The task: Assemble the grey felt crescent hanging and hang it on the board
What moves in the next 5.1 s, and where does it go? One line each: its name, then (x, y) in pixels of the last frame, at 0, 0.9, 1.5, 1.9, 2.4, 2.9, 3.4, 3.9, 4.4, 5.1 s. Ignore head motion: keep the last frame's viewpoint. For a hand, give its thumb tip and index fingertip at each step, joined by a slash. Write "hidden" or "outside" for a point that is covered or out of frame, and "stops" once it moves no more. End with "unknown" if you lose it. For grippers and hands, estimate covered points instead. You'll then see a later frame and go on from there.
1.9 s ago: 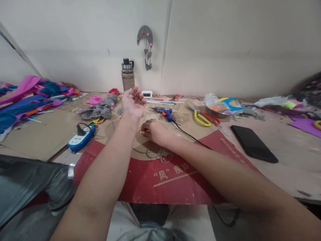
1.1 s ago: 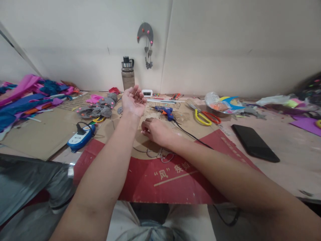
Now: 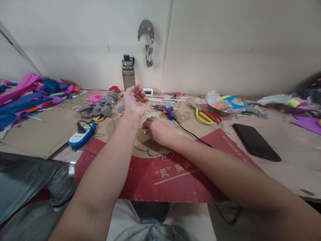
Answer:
small clear bag of pink clay: hidden (168, 132) (175, 105) (174, 110) (174, 114) (172, 114) (174, 114) (172, 116) (169, 116) (172, 118)
left hand: (134, 87)/(139, 82) (166, 95)/(165, 98) (178, 101)/(176, 104) (181, 100)/(179, 103) (183, 100)/(179, 105) (182, 102)/(179, 107) (185, 100)/(181, 107) (183, 98)/(180, 108) (180, 101)/(177, 106) (181, 102)/(176, 109)
right hand: (147, 130)/(143, 131) (173, 129)/(172, 129) (190, 97)/(184, 103) (183, 104)/(179, 108) (186, 103)/(186, 109) (184, 105)/(183, 110) (185, 103)/(186, 109) (183, 104)/(186, 113) (183, 104)/(181, 112) (194, 98)/(185, 113)

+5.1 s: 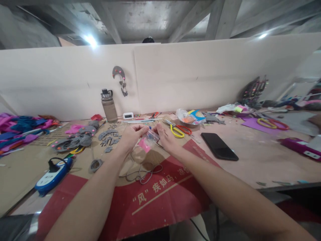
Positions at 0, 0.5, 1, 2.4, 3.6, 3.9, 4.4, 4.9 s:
small clear bag of pink clay: (147, 141) (146, 140) (187, 116) (186, 118) hidden hidden hidden hidden
small clear bag of orange clay: (188, 120) (188, 120) hidden hidden (133, 128) (134, 129) stops
left hand: (149, 127)/(148, 132) (147, 124)/(148, 130) (149, 125)/(150, 128) (155, 134)/(156, 140) (139, 123)/(136, 127) (137, 122)/(136, 126) (138, 124)/(139, 128) (136, 124)/(136, 128)
right hand: (157, 123)/(155, 135) (148, 130)/(153, 136) (189, 106)/(189, 108) (196, 110)/(196, 110) (135, 123)/(135, 127) (137, 123)/(138, 127) (136, 127)/(138, 129) (138, 125)/(140, 127)

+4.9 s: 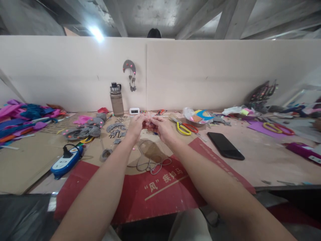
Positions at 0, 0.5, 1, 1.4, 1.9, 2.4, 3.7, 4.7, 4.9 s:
left hand: (148, 116)/(147, 120) (152, 118)/(149, 118) (151, 118)/(149, 120) (154, 120)/(151, 122) (149, 118)/(148, 120) (153, 121)/(150, 123) (145, 117)/(144, 117) (143, 117)/(143, 116) (142, 117)/(143, 116)
right hand: (149, 118)/(151, 120) (152, 117)/(151, 120) (151, 118)/(153, 122) (151, 120)/(151, 123) (151, 118)/(151, 122) (151, 120)/(152, 122) (157, 115)/(153, 115) (152, 122)/(147, 116) (151, 120)/(148, 120)

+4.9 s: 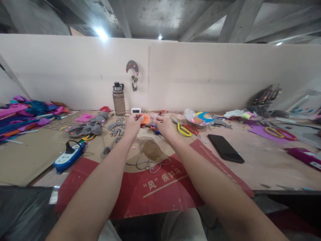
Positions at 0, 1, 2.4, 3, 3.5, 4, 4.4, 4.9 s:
small clear bag of orange clay: (148, 120) (147, 121) (142, 119) (152, 131) (155, 148) stops
small piece of orange clay: hidden hidden hidden (162, 112) (152, 118) stops
left hand: (144, 117)/(145, 115) (144, 117)/(144, 116) (142, 116)/(140, 115) (152, 129)/(151, 128) (149, 115)/(150, 118) (150, 116)/(148, 116) (151, 116)/(151, 118) (150, 117)/(150, 118)
right hand: (152, 120)/(149, 120) (148, 123)/(151, 127) (158, 115)/(159, 117) (162, 111)/(164, 113) (154, 118)/(151, 116) (151, 120)/(151, 116) stops

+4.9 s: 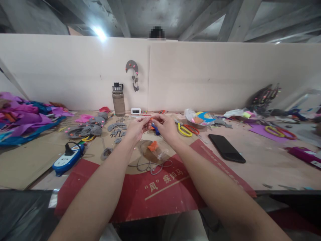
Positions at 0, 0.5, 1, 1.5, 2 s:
left hand: (151, 117)/(151, 118) (153, 120)/(151, 124) (149, 119)/(150, 119) (142, 115)/(141, 118) (138, 115)/(143, 109)
right hand: (153, 120)/(150, 118) (153, 122)/(152, 122) (155, 119)/(154, 120) (144, 126)/(139, 128) (147, 122)/(142, 121)

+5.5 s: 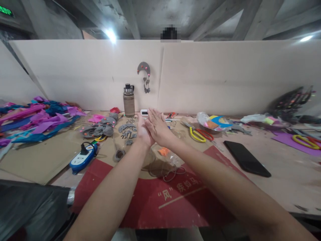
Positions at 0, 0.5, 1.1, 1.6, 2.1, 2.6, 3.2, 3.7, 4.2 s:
small piece of orange clay: hidden hidden (153, 128) (154, 130) (153, 129) (152, 127) (164, 119) hidden hidden
left hand: (140, 112)/(155, 105) (140, 112)/(154, 105) (140, 117)/(155, 110) (140, 116)/(157, 113) (144, 116)/(158, 111) (139, 114)/(154, 110) (162, 117)/(164, 118) (153, 119)/(156, 112) (152, 120)/(155, 113)
right hand: (142, 122)/(145, 110) (142, 119)/(144, 106) (149, 110)/(148, 104) (161, 113)/(157, 107) (143, 111)/(143, 99) (153, 127)/(153, 128) (167, 118)/(165, 118) (153, 130)/(147, 130) (154, 129)/(151, 129)

